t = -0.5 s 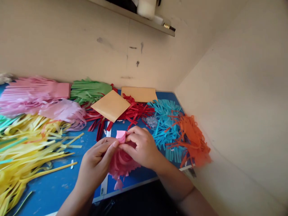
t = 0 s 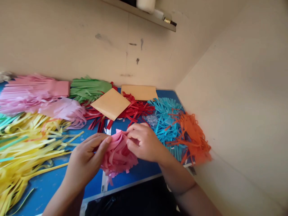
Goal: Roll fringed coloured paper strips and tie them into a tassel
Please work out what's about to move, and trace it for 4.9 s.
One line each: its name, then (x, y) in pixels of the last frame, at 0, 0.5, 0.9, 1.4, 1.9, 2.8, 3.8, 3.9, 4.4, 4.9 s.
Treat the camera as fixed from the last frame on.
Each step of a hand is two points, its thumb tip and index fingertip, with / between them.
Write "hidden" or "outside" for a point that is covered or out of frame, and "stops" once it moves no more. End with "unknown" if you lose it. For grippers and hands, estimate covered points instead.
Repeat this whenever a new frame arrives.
pink fringed paper sheet: (118, 150) (118, 146) (114, 147) (114, 152) (117, 150) (118, 151) (115, 145) (114, 145) (110, 144) (112, 145)
left hand: (112, 140)/(114, 144) (113, 136)/(114, 139) (108, 126)/(105, 135) (115, 140)/(113, 139) (119, 137)/(114, 134) (114, 139)/(112, 136) (105, 134)/(104, 135) (102, 132)/(102, 131) (99, 130)/(101, 128) (101, 132)/(102, 128)
right hand: (127, 139)/(128, 144) (124, 133)/(126, 134) (129, 128)/(127, 124) (129, 133)/(123, 135) (121, 130)/(121, 130) (115, 137)/(116, 138) (122, 131)/(120, 136) (122, 129)/(121, 135) (124, 127)/(122, 123) (118, 129)/(114, 130)

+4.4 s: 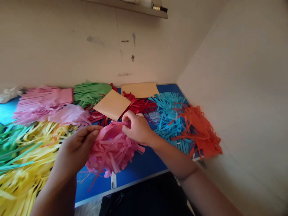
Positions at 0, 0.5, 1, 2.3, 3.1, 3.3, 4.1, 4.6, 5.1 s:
pink fringed paper sheet: (112, 145) (114, 145) (112, 146) (110, 146) (114, 149) (113, 149) (114, 149) (110, 150) (115, 151)
left hand: (99, 131)/(102, 129) (100, 133)/(103, 130) (101, 135)/(103, 132) (99, 132)/(100, 126) (109, 138)/(106, 132) (109, 138)/(105, 133) (103, 137)/(100, 136) (99, 137)/(96, 136) unknown
right hand: (124, 126)/(122, 122) (118, 129)/(115, 130) (114, 129)/(114, 131) (111, 131)/(110, 119) (106, 134)/(112, 135) (107, 134)/(110, 135) (110, 132)/(112, 121) (113, 132)/(109, 128) (107, 134)/(111, 136)

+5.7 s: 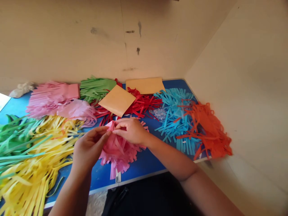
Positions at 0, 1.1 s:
left hand: (111, 132)/(109, 128) (104, 136)/(103, 132)

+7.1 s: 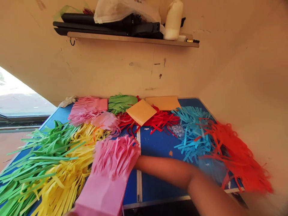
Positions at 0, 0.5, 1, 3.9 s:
pink fringed paper sheet: (108, 180) (113, 156) (118, 151) (114, 161)

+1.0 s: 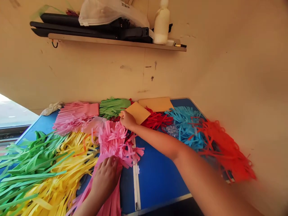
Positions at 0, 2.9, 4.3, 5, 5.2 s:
pink fringed paper sheet: (112, 159) (108, 171) stops
orange fringed paper sheet: hidden (219, 139) (226, 111) (156, 171) (157, 175)

